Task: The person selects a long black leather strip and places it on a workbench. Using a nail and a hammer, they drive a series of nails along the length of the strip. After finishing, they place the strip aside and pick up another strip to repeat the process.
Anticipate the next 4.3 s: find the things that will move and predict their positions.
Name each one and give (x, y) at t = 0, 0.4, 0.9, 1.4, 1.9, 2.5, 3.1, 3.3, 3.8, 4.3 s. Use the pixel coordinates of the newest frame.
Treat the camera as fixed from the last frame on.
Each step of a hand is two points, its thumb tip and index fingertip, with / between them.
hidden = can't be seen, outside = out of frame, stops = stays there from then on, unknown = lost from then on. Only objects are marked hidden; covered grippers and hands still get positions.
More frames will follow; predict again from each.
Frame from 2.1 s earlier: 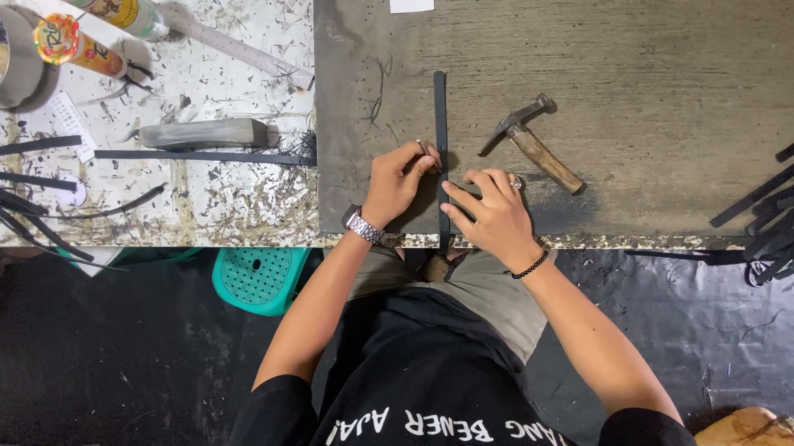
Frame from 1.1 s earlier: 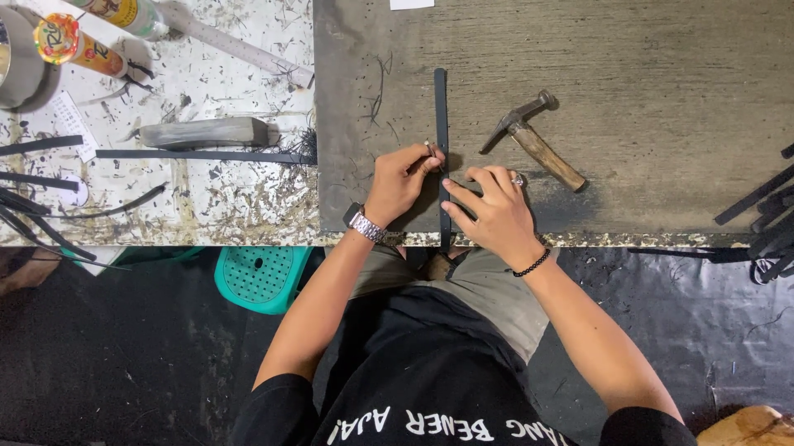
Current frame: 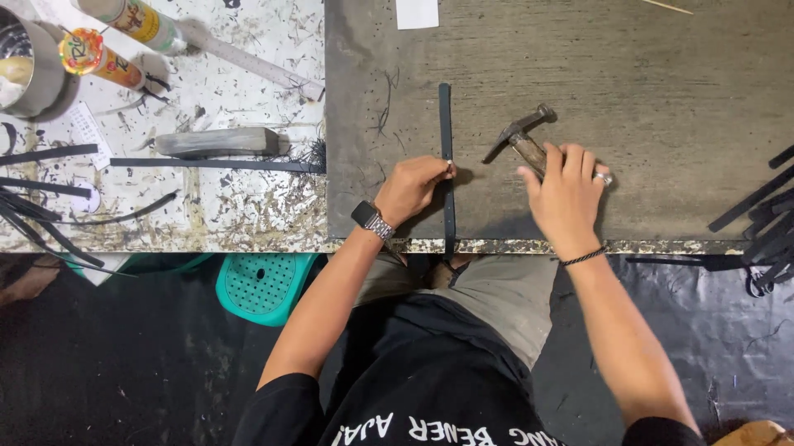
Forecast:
wooden-handled hammer: (533, 154) (540, 186) (496, 190) (533, 152) stops
thin metal nail: (449, 167) (451, 169) (451, 170) (455, 171) (439, 159) (435, 155) (437, 158) (437, 158) (442, 161) (444, 162)
left hand: (446, 171)/(452, 175) (441, 172)/(451, 171) (441, 173)/(452, 174) (455, 178)/(455, 173) (434, 139)/(440, 152) (437, 153)/(440, 148) (440, 158)/(443, 156) (441, 159)/(443, 157) (445, 164)/(447, 167) (446, 169)/(449, 169)
right hand: (524, 168)/(551, 146) (511, 198)/(533, 179) (498, 208)/(508, 200) (511, 174)/(533, 151) (447, 213)/(449, 197) (449, 207)/(450, 194) stops

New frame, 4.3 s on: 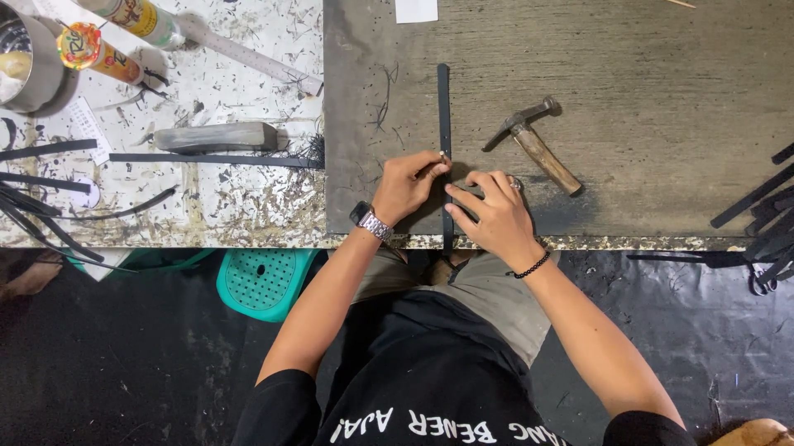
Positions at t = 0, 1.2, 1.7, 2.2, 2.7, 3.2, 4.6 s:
wooden-handled hammer: (535, 146) (499, 183) (541, 150) (534, 139) stops
thin metal nail: (443, 159) (448, 166) (453, 167) (451, 161) (409, 120) (430, 156) (445, 157)
left hand: (445, 166)/(448, 165) (439, 171)/(454, 166) (446, 172)/(454, 167) (450, 168)/(451, 167) (407, 113)/(417, 125) (432, 152)/(435, 155) (448, 164)/(449, 159)
right hand: (451, 201)/(447, 189) (497, 205)/(508, 195) (529, 165)/(542, 167) (448, 203)/(453, 187) stops

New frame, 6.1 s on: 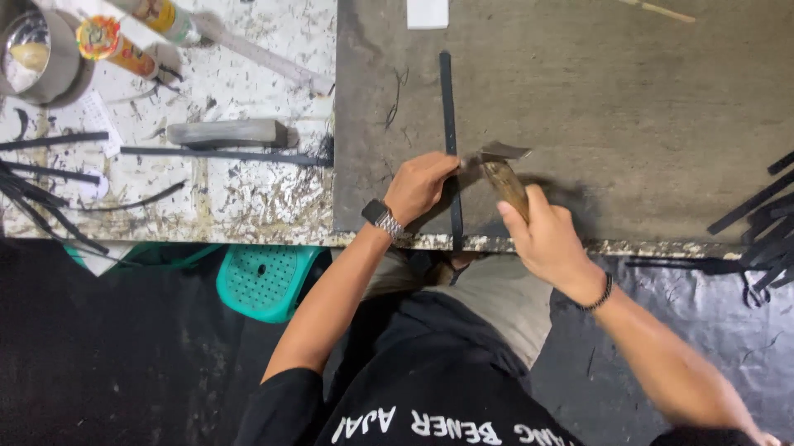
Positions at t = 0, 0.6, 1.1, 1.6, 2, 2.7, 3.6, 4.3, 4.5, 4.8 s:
wooden-handled hammer: (509, 187) (541, 146) stops
thin metal nail: (459, 164) (462, 162) (425, 118) (443, 154) (443, 151) (445, 151) (446, 151) (455, 154) (455, 155) (460, 161)
left hand: (446, 167)/(461, 165) (464, 165)/(463, 163) (423, 109)/(434, 126) (446, 149)/(450, 152) (447, 148)/(450, 154) (447, 150)/(452, 158) (450, 152)/(451, 160) (454, 161)/(456, 161) (455, 162)/(457, 160) (454, 167)/(461, 163)
right hand: (504, 208)/(521, 205) (466, 199)/(464, 186) (459, 201)/(455, 187) (456, 204)/(455, 184) (455, 207)/(456, 189) (453, 209)/(454, 193) (452, 209)/(453, 193) (453, 209)/(454, 194) (454, 210)/(454, 194) (465, 201)/(467, 186)

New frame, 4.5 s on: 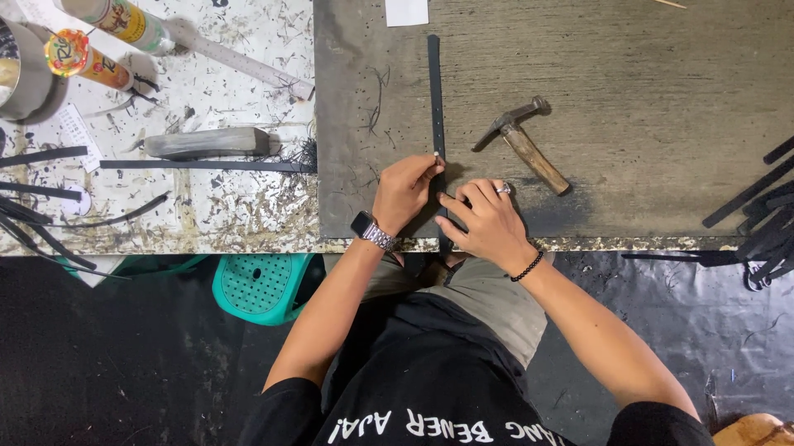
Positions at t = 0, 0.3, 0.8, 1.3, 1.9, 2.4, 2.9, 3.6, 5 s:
wooden-handled hammer: (525, 146) (525, 146) (538, 153) (563, 214) (543, 142) (542, 149) stops
thin metal nail: (438, 159) (444, 164) (446, 167) (447, 168) (448, 166) (435, 162) (411, 156) (423, 163) (440, 169)
left hand: (438, 165)/(440, 164) (439, 170)/(445, 166) (434, 172)/(446, 168) (434, 174)/(445, 172) (446, 175)/(448, 168) (432, 152)/(437, 159) (419, 158)/(422, 158) (431, 167)/(434, 169) (435, 176)/(441, 177)
right hand: (440, 214)/(439, 199) (450, 205)/(452, 190) (535, 165)/(535, 166) (514, 217)/(519, 204) (540, 155)/(558, 143) (446, 207)/(447, 198) (442, 205)/(444, 188) (443, 205)/(448, 201) (506, 167)/(526, 148)

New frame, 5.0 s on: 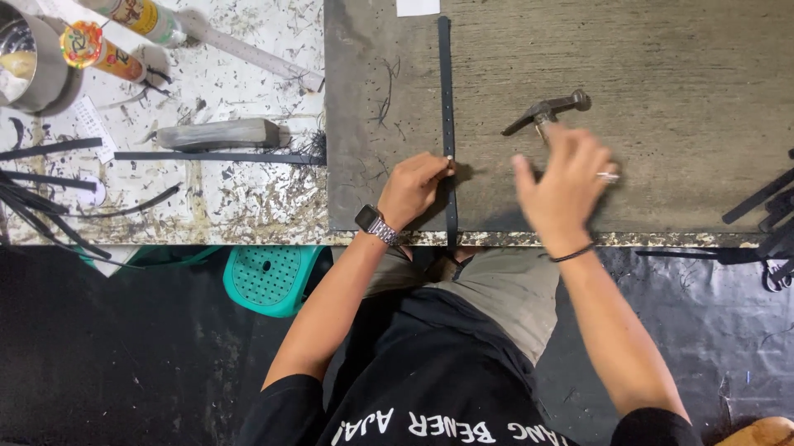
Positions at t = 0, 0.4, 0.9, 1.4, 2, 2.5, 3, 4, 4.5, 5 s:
wooden-handled hammer: (553, 139) (557, 168) (542, 206) (553, 134) stops
thin metal nail: (449, 162) (454, 167) (453, 167) (455, 167) (411, 119) (431, 154) (435, 155) (436, 154) (442, 156) (450, 164)
left hand: (444, 169)/(450, 170) (442, 172)/(453, 169) (439, 173)/(452, 168) (452, 173)/(454, 169) (408, 119)/(422, 131) (437, 154)/(438, 153) (440, 161)/(443, 160) (441, 160)/(444, 160) (445, 163)/(445, 164) (441, 168)/(450, 170)
right hand: (517, 160)/(538, 140) (536, 178)/(550, 181) (493, 221)/(502, 207) (538, 149)/(567, 134) (450, 209)/(453, 196) (449, 199)/(456, 174) (447, 198)/(457, 173) (447, 199)/(459, 173) (448, 200)/(462, 161) (540, 157)/(575, 130)

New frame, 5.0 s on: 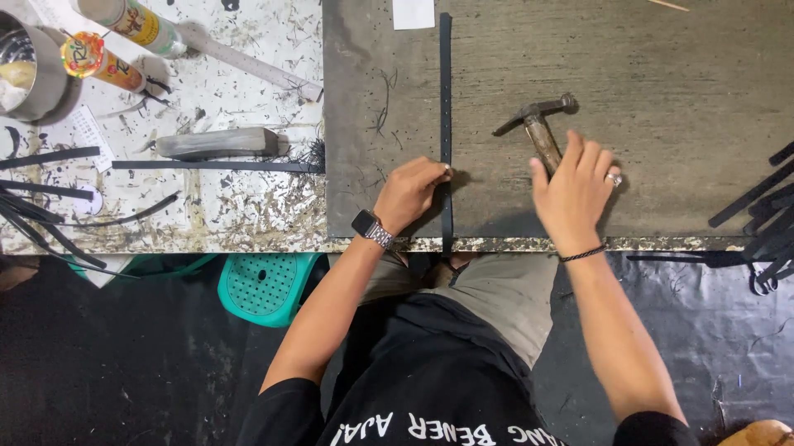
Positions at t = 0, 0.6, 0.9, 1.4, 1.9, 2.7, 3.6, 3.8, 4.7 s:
wooden-handled hammer: (545, 144) (496, 203) (499, 189) (523, 147) stops
thin metal nail: (447, 170) (447, 172) (449, 171) (451, 170) (424, 128) (434, 160) (436, 164) (435, 164) (446, 167)
left hand: (439, 174)/(447, 176) (435, 176)/(448, 175) (436, 177)/(448, 174) (449, 177)/(449, 174) (423, 129)/(434, 145) (440, 165)/(443, 161) (441, 167)/(443, 164) (440, 167)/(444, 165) (445, 176)/(446, 174)
right hand: (534, 163)/(567, 136) (484, 216)/(501, 212) (490, 209)/(506, 218) (502, 164)/(527, 142) (444, 211)/(446, 198) (449, 207)/(450, 198) (448, 206)/(451, 198) (449, 206)/(451, 198) (514, 164)/(529, 146)

